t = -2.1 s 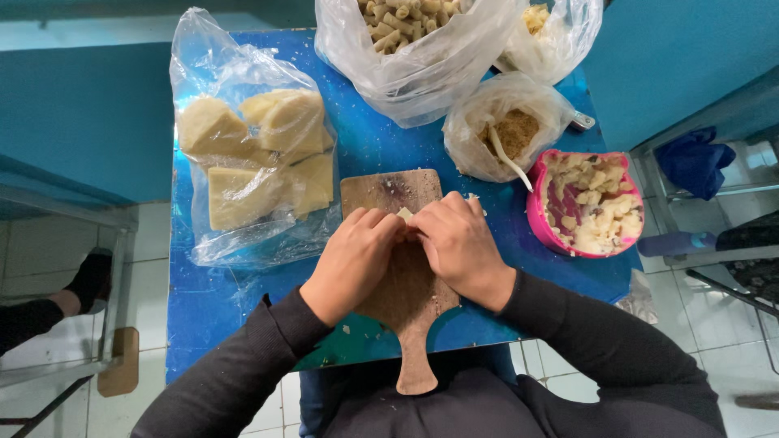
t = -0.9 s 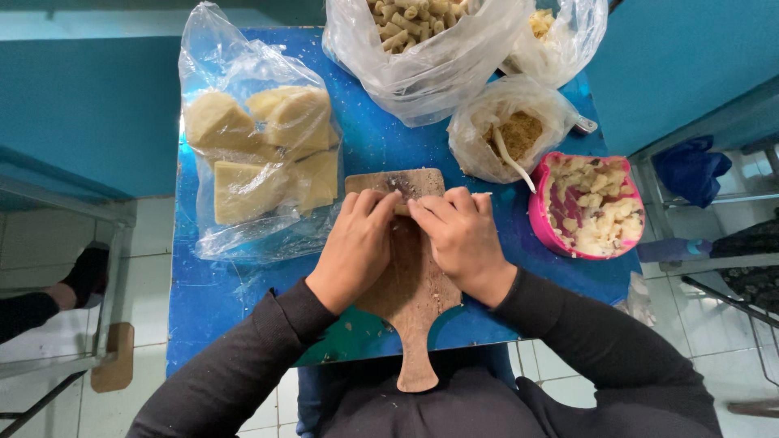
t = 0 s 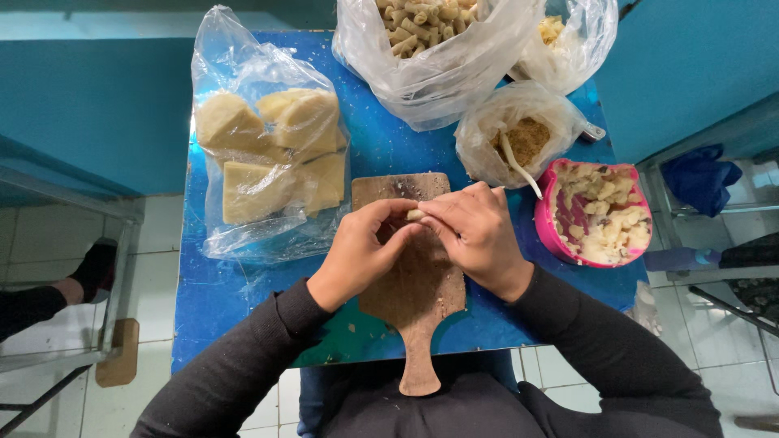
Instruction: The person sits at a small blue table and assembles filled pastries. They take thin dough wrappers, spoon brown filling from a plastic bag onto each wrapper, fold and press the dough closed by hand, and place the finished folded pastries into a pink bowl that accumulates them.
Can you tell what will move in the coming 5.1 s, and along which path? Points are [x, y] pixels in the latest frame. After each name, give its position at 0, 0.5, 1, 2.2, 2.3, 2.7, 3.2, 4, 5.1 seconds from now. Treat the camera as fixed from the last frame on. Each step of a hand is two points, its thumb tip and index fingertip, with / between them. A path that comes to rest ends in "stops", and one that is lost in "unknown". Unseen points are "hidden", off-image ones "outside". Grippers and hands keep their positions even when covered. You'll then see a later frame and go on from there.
left hand: [413, 226]/[412, 206] [408, 216]/[411, 213] [412, 221]/[415, 213] [412, 215]/[413, 199] [407, 204]/[403, 189] [463, 52]/outside [340, 242]/[331, 244] [311, 218]/[291, 218] [334, 163]/[328, 153]
right hand: [425, 221]/[420, 206] [425, 226]/[419, 205] [424, 224]/[423, 210] [420, 233]/[433, 192] [416, 237]/[434, 188] [420, 237]/[427, 192] [410, 249]/[409, 215] [417, 217]/[420, 190] [417, 217]/[421, 190]

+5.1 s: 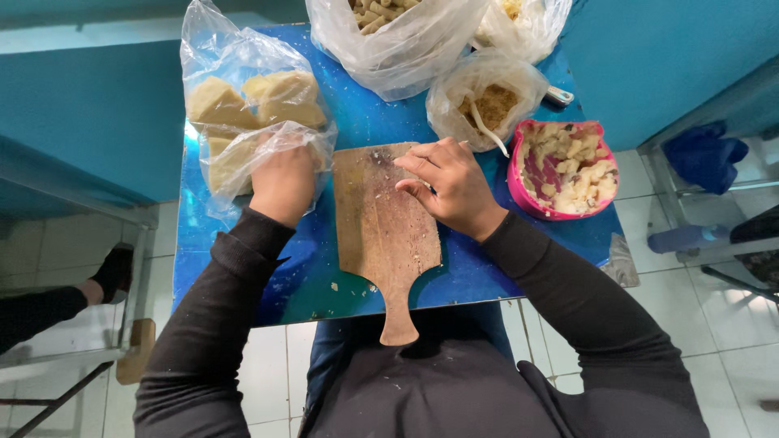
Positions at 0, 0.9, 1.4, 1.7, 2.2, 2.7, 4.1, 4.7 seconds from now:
small stack of dough wrappers: hidden [362, 176] [370, 161] [316, 154] [322, 155] [321, 160] [345, 181] [338, 181]
left hand: [320, 147]/[313, 138] [365, 174]/[365, 162] [379, 164]/[371, 142] [310, 141]/[316, 137] [328, 155]/[313, 140] [328, 166]/[315, 150] [357, 199]/[333, 170] [350, 199]/[327, 170]
right hand: [397, 189]/[399, 163] [406, 179]/[415, 158] [394, 183]/[406, 173] [403, 189]/[403, 181] [397, 171]/[385, 155] [394, 185]/[391, 169] [407, 201]/[415, 182] [392, 242]/[385, 218]

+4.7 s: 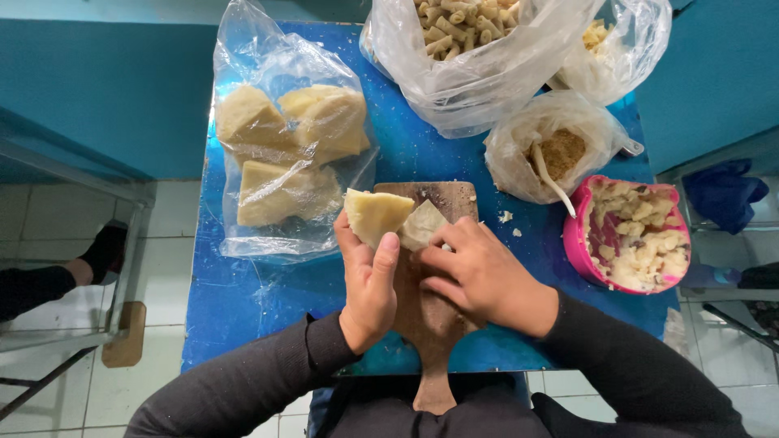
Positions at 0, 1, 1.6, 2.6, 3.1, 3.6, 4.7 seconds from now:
small stack of dough wrappers: [377, 215] [431, 221] [425, 225] [381, 203] [429, 219] [438, 239] [400, 205]
left hand: [390, 239]/[364, 200] [406, 242]/[417, 209] [415, 234]/[431, 202] [380, 213]/[381, 177] [397, 231]/[431, 193] [435, 252]/[426, 190] [391, 216]/[363, 168]
right hand: [428, 288]/[424, 261] [433, 252]/[442, 237] [441, 252]/[441, 244] [443, 268]/[438, 254] [436, 266]/[449, 239] [458, 239]/[456, 234] [421, 283]/[419, 268]

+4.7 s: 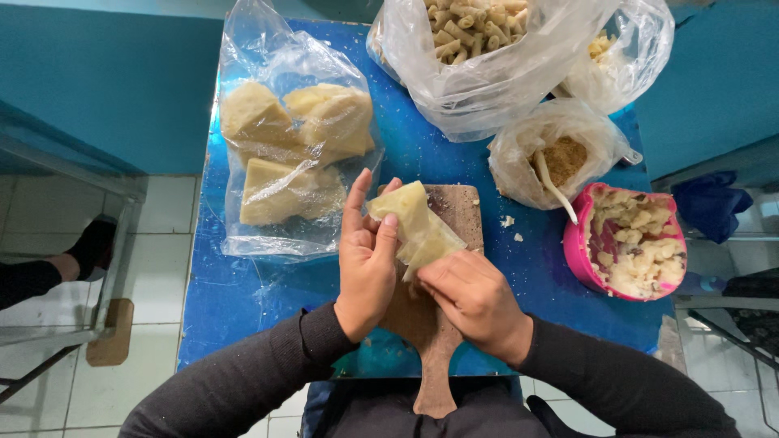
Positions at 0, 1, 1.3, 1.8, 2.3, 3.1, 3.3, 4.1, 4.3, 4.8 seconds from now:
small stack of dough wrappers: [402, 209] [390, 198] [394, 201] [441, 237] [416, 219] [401, 208] [404, 211] [449, 235] [447, 237] [402, 209]
left hand: [393, 220]/[366, 172] [385, 209]/[352, 160] [383, 213]/[358, 163] [419, 259]/[407, 184] [404, 231]/[375, 174] [391, 217]/[364, 166] [392, 220]/[368, 168] [438, 264]/[410, 189] [443, 265]/[412, 189] [389, 221]/[362, 165]
right hand: [422, 288]/[421, 273] [466, 260]/[462, 248] [444, 300]/[435, 282] [445, 276]/[457, 257] [488, 239]/[487, 231] [440, 297]/[435, 280] [451, 284]/[457, 273] [456, 260]/[457, 248] [456, 266]/[455, 253] [467, 263]/[467, 254]

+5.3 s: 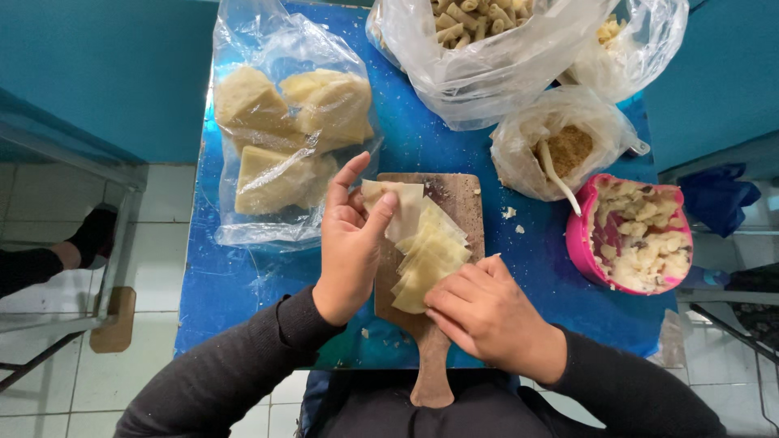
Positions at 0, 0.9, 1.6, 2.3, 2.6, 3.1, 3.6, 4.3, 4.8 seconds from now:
small stack of dough wrappers: [393, 206] [434, 284] [445, 265] stops
left hand: [391, 201]/[367, 156] [416, 304]/[408, 285] [410, 299]/[405, 279] [414, 295]/[409, 275] [409, 283]/[406, 268] [409, 293]/[405, 271] [425, 305]/[405, 271] [437, 357]/[396, 279] [444, 408]/[413, 299]
right hand: [432, 320]/[430, 303] [446, 282]/[446, 271] [455, 270]/[461, 267] [466, 277]/[473, 279] [465, 277]/[472, 277] [488, 276]/[495, 254] [564, 280]/[605, 222] [599, 304]/[628, 249] [585, 304]/[613, 278]

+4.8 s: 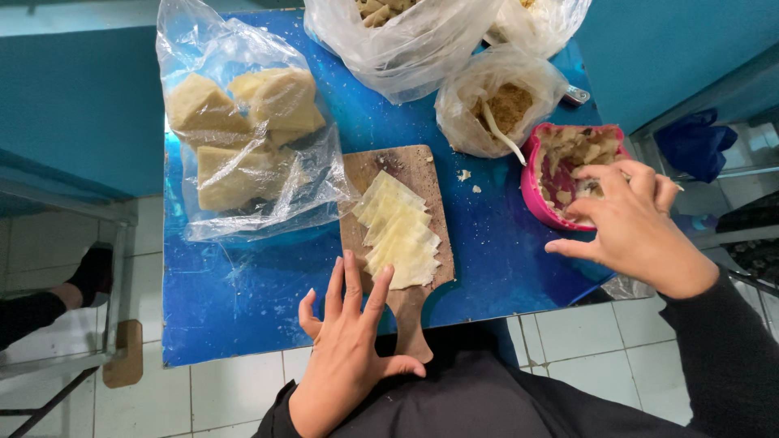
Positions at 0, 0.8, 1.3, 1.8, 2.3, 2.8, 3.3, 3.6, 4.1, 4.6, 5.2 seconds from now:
wooden paddle cutting board: [396, 225] [400, 220] [400, 202] stops
left hand: [428, 369]/[381, 267] [430, 386]/[408, 276] [420, 349]/[401, 260] [407, 274]/[388, 210] [394, 243]/[381, 191] [397, 245]/[380, 193] [395, 245]/[378, 193] [395, 242]/[378, 189] [395, 239]/[381, 186] [396, 239]/[381, 186] [393, 238]/[375, 184]
right hand: [555, 253]/[578, 223] [561, 243]/[582, 222] [559, 247]/[582, 230] [566, 250]/[593, 228] [461, 251]/[422, 224] [456, 223]/[413, 205] [463, 217]/[415, 195] [472, 254]/[418, 244] [518, 245]/[521, 206] [566, 251]/[584, 237] [463, 229]/[415, 204]

